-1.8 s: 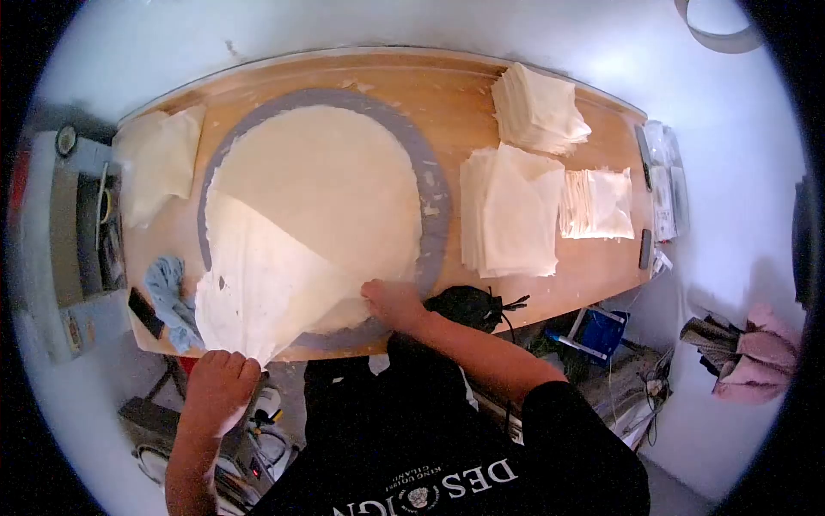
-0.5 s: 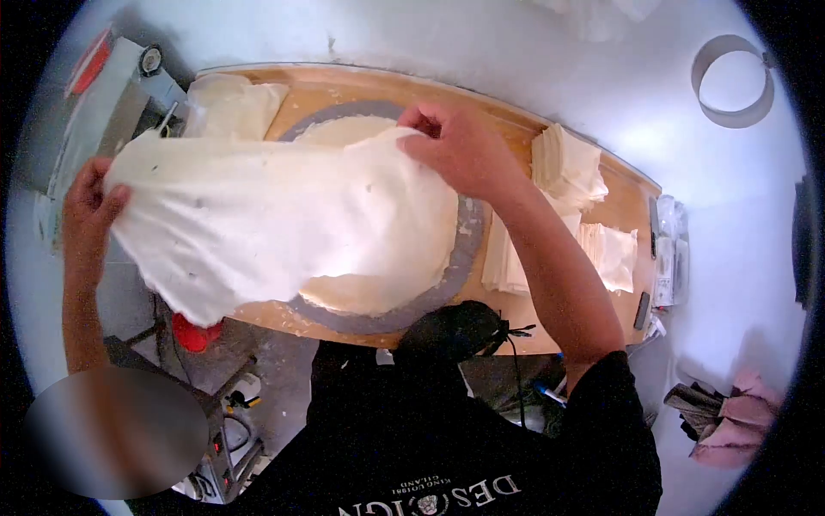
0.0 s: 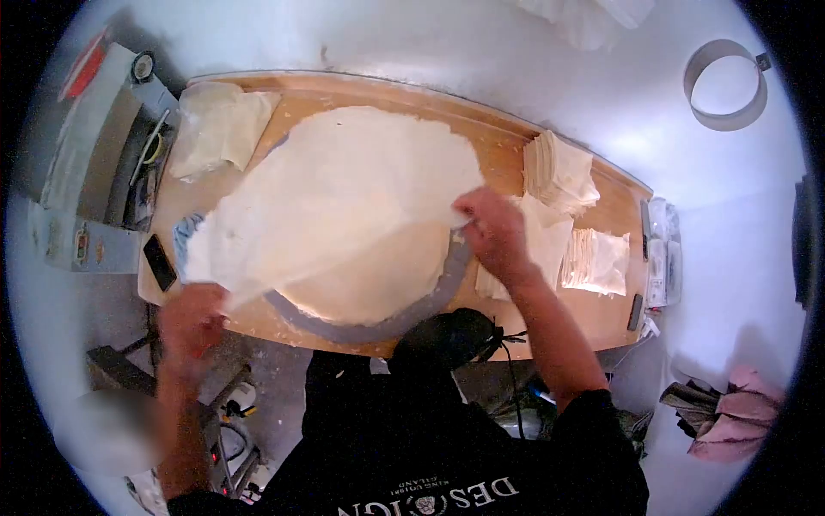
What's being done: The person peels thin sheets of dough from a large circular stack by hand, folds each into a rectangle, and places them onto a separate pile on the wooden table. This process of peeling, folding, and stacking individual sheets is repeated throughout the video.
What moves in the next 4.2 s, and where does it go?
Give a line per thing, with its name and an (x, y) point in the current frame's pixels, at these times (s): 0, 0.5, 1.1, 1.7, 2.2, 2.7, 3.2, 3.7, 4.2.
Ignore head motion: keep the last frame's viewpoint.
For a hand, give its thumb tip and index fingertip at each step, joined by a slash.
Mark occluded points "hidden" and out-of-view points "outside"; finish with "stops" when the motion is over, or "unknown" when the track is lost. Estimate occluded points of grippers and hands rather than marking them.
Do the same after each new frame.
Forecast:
thin dough sheet: (338, 200) (351, 236) (353, 226) (353, 232) (353, 237) (348, 232) (339, 229) (349, 232) (354, 235)
left hand: (222, 307)/(218, 298) (312, 360)/(314, 354) (297, 280)/(300, 262) (365, 275)/(370, 259) (382, 288)/(383, 282) (372, 233)/(376, 209) (373, 234)/(376, 202) (381, 258)/(389, 238) (388, 294)/(395, 282)
right hand: (471, 220)/(463, 207) (446, 292)/(443, 287) (442, 258)/(449, 250) (440, 255)/(448, 256) (449, 274)/(456, 268) (405, 218)/(410, 215) (394, 219)/(400, 211) (442, 263)/(453, 256) (445, 276)/(450, 274)

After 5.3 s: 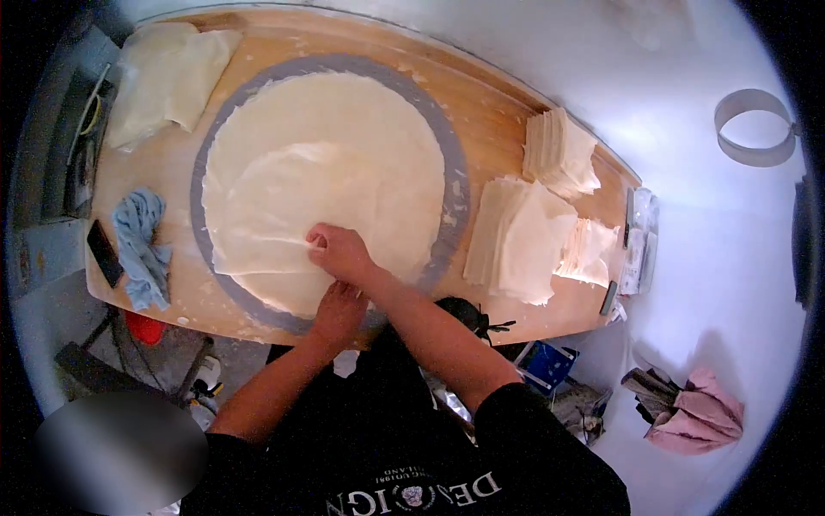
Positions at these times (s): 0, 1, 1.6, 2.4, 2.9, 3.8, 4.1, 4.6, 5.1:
thin dough sheet: (299, 215) (291, 214) (332, 223) (327, 214) (338, 233) (536, 247) stops
left hand: (362, 307)/(367, 285) (221, 270)/(223, 278) (341, 275)/(344, 267) (274, 238)/(271, 231) (291, 265)/(309, 265) (508, 282)/(503, 264) (504, 289)/(503, 270) (508, 320)/(531, 296) (392, 325)/(401, 309)
right hand: (314, 253)/(316, 242) (310, 282)/(298, 252) (356, 288)/(355, 279) (360, 248)/(378, 241) (363, 265)/(365, 237) (542, 290)/(546, 276) (533, 283)/(543, 269) (528, 223)/(555, 212) (500, 233)/(499, 229)

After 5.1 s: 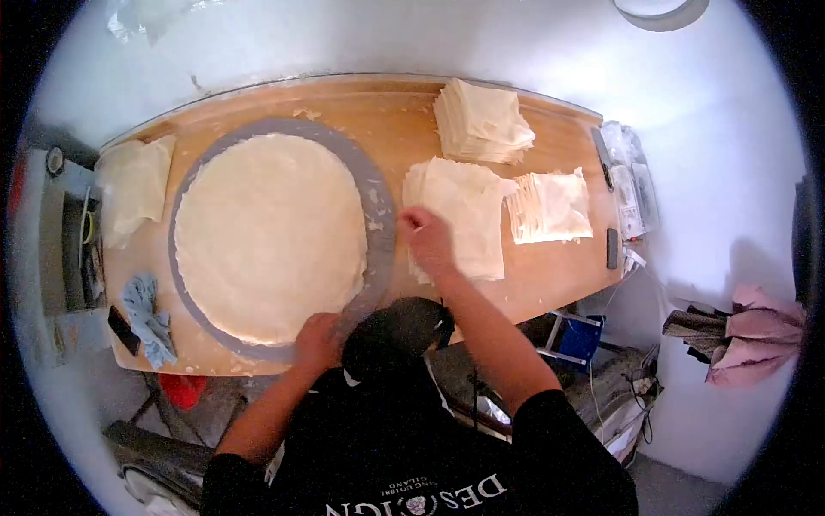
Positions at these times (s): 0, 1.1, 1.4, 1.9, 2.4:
left hand: (338, 335)/(341, 318) (299, 278)/(300, 276) (338, 226)/(331, 228) (310, 227)/(306, 234) (299, 239)/(296, 241)
right hand: (404, 220)/(404, 217) (337, 237)/(342, 241) (326, 239)/(327, 238) (341, 227)/(341, 219) (293, 198)/(306, 191)

